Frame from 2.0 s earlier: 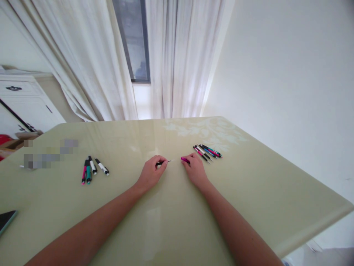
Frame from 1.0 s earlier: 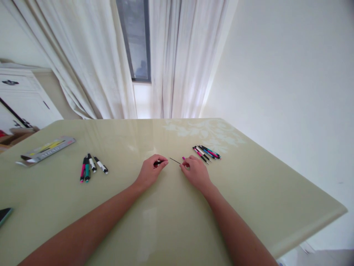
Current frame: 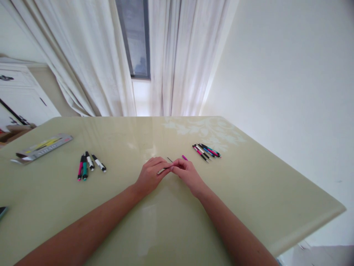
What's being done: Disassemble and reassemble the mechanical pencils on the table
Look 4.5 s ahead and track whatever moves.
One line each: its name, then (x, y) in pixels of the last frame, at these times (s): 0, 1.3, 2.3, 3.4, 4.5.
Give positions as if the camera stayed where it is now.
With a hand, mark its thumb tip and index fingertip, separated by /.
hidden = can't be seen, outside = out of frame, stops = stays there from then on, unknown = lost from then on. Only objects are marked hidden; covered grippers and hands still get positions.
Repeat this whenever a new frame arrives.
black pencil grip section: (163, 170) (157, 161) (184, 160) hidden hidden
left hand: (172, 168)/(173, 166) (166, 158)/(165, 161) (172, 170)/(180, 162) (165, 148)/(165, 147) (168, 149)/(166, 149)
right hand: (171, 168)/(171, 170) (172, 168)/(170, 168) (185, 161)/(186, 163) (173, 164)/(172, 163) (176, 161)/(176, 159)

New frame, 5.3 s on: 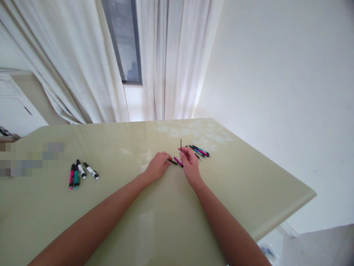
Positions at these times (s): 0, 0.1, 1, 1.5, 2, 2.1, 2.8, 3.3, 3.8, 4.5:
pink pencil barrel: (178, 162) (178, 162) (178, 162) (178, 162) (178, 162) (178, 162) (178, 162) (180, 162) (172, 162) (167, 169)
black pencil grip section: (173, 162) (172, 163) (157, 173) (157, 172) (157, 175) (156, 174) (157, 175) (157, 171) (153, 170) (152, 173)
thin dark refill tube: (181, 146) (183, 146) (175, 153) (170, 160) (169, 164) (166, 166) (164, 172) (162, 168) (160, 167) hidden
left hand: (170, 161)/(173, 162) (167, 163)/(169, 165) (163, 173)/(164, 172) (162, 170)/(165, 173) (163, 171)/(163, 178) (162, 171)/(163, 178) (163, 172)/(166, 176) (160, 170)/(162, 172) stops
right hand: (181, 152)/(179, 150) (181, 152)/(180, 150) (168, 161)/(170, 159) (162, 167)/(165, 166) (163, 168)/(164, 171) (165, 165)/(165, 171) (163, 167)/(161, 172) (179, 162)/(177, 161) (170, 163)/(168, 163) (166, 170)/(163, 172)

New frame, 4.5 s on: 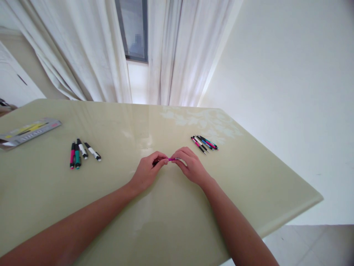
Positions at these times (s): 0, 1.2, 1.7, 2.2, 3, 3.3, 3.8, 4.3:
pink pencil barrel: (174, 159) (172, 160) (175, 161) (178, 157) (183, 158) (184, 158) (185, 159) (188, 158)
black pencil grip section: (158, 161) (159, 162) (163, 162) (167, 157) (169, 155) (171, 157) stops
left hand: (168, 159)/(168, 161) (170, 160)/(169, 161) (165, 157)/(168, 155) (163, 153)/(165, 157) (166, 156)/(166, 153) (166, 156)/(166, 155) (165, 155)/(167, 161) (168, 159)/(168, 164)
right hand: (174, 160)/(170, 161) (172, 160)/(171, 161) (170, 163)/(170, 164) (172, 159)/(174, 159) (175, 158)/(176, 159) (176, 158)/(177, 159) stops

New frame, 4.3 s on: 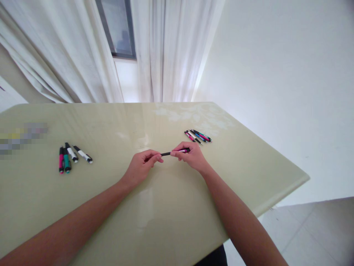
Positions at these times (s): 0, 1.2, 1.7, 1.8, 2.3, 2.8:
pink pencil barrel: (180, 151) (187, 138) (207, 135) (207, 136) (205, 137) (202, 137)
black pencil grip section: (165, 154) (174, 135) (202, 133) (202, 134) hidden hidden
white and black pencil: (83, 154) (83, 154) (83, 154) (83, 154) (107, 137) (160, 155)
left hand: (161, 155)/(162, 160) (160, 148)/(157, 138) (86, 153)/(95, 148) (83, 153)/(92, 148) (110, 140)/(111, 141) (157, 155)/(158, 154)
right hand: (170, 153)/(173, 154) (187, 137)/(185, 137) (206, 136)/(203, 133) (206, 136)/(203, 133) (204, 136)/(203, 134) (165, 156)/(163, 158)

